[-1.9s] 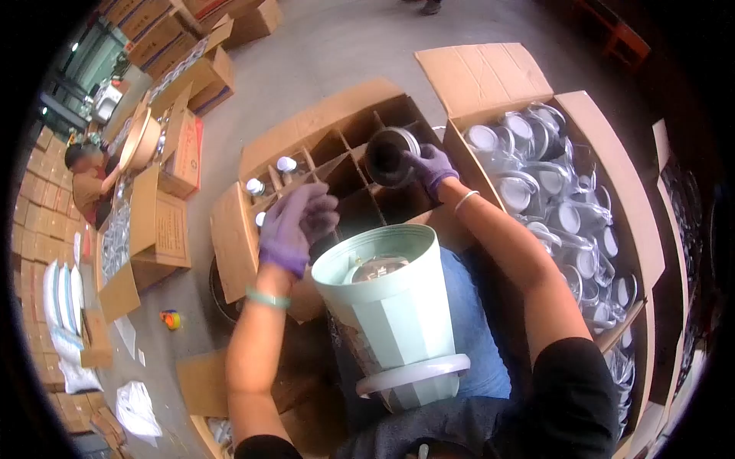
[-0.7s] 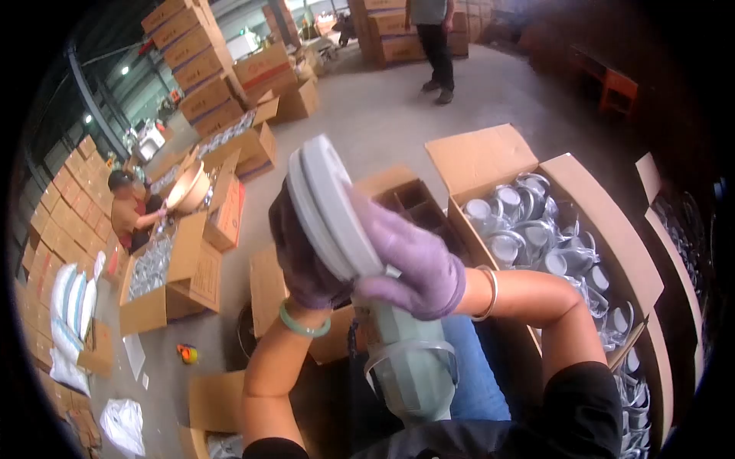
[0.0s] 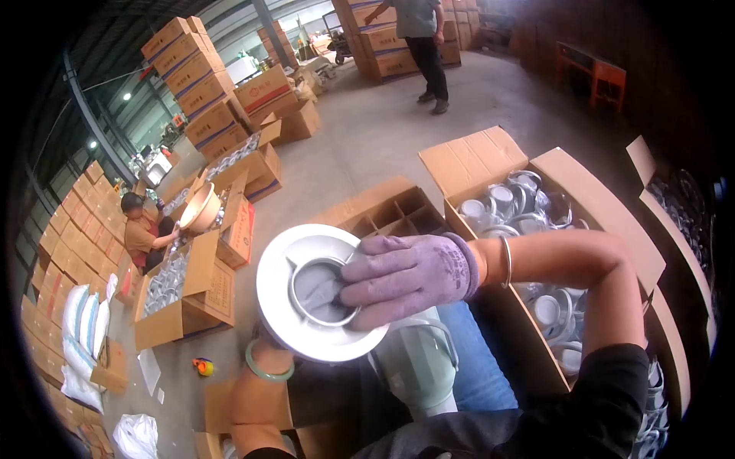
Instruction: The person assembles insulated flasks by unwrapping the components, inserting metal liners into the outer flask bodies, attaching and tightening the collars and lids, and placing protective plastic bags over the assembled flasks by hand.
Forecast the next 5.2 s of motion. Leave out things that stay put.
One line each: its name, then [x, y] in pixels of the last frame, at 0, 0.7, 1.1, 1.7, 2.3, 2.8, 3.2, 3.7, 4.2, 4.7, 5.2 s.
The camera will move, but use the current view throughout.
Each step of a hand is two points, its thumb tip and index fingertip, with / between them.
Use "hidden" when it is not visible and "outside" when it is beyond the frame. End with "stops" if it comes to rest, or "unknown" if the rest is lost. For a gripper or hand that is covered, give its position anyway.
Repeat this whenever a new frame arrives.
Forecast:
mint green flask body with gray handle: [416, 356] [416, 356] [416, 356] [416, 356] [416, 356] [416, 356] [416, 356] [416, 356] [409, 333] [408, 329] [403, 333]
round gray base cap with dark center: [323, 293] [313, 304] [320, 308] [325, 288] [311, 268] [354, 284] [347, 237] [374, 240] [380, 246] [388, 245] [384, 255]
left hand: [299, 292]/[315, 256] [317, 316]/[301, 270] [324, 322]/[296, 272] [331, 315]/[307, 270] [256, 304]/[277, 279] [347, 317]/[355, 292] [354, 271]/[340, 238] [331, 240]/[352, 229] [343, 250]/[362, 248] [358, 242]/[374, 243] [347, 246]/[367, 245]
right hand: [386, 308]/[361, 315] [365, 371]/[337, 348] [377, 341]/[346, 348] [375, 279]/[355, 267] [369, 377]/[346, 362] [358, 235]/[350, 240] [371, 237]/[355, 217] [393, 234]/[376, 230] [403, 243]/[383, 240] [391, 225]/[377, 242] [394, 231]/[375, 228]

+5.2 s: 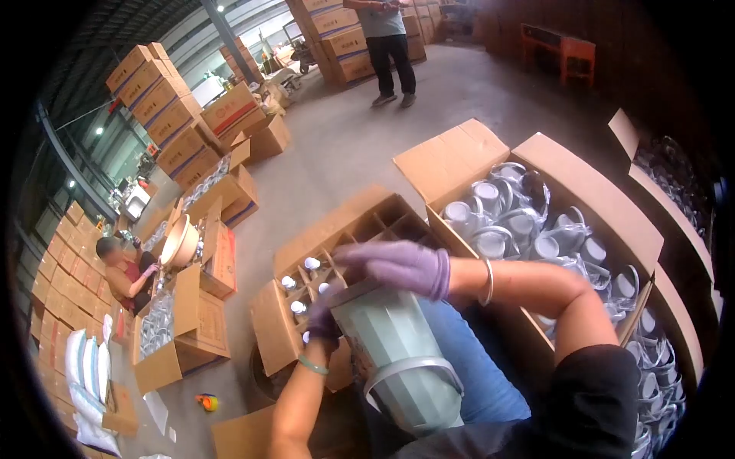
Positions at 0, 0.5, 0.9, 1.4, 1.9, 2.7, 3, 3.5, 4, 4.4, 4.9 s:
mint green flask body with gray handle: [401, 358] [405, 366] [396, 369] [406, 371] [421, 414] [423, 407] [419, 394] [418, 424] [413, 399] [405, 361] [397, 347]
round gray base cap with dark center: [367, 290] [359, 309] [360, 306] [375, 325] [383, 401] [389, 391] [391, 377] [377, 411] [380, 370] [383, 303] [379, 284]
left hand: [326, 284]/[349, 275] [348, 285]/[358, 268] [347, 302]/[353, 284] [356, 314]/[363, 287] [338, 366]/[355, 306] [342, 366]/[373, 309] [349, 354]/[371, 302] [336, 374]/[362, 311] [356, 349]/[365, 312] [358, 300]/[369, 281] [367, 278]/[383, 271]
right hand: [374, 271]/[352, 266] [366, 304]/[342, 290] [342, 307]/[330, 304] [368, 337]/[353, 303] [412, 378]/[380, 378] [402, 379]/[377, 369] [390, 372]/[352, 345] [377, 389]/[346, 377] [368, 378]/[357, 353] [443, 218]/[430, 212] [528, 182]/[532, 185]

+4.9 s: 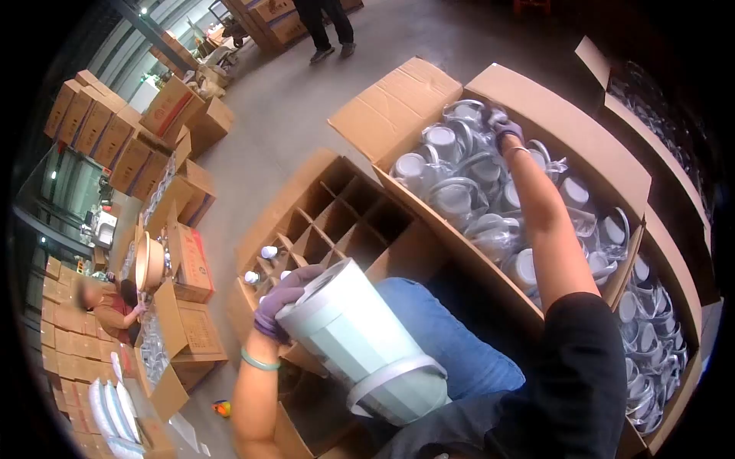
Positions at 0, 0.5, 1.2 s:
clear plastic bag: [496, 124] [302, 187] [245, 303]
left hand: [304, 286]/[323, 270] [288, 224]/[290, 210] [251, 329]/[271, 313]
right hand: [488, 121]/[493, 123] [336, 244]/[326, 246] [358, 288]/[355, 266]

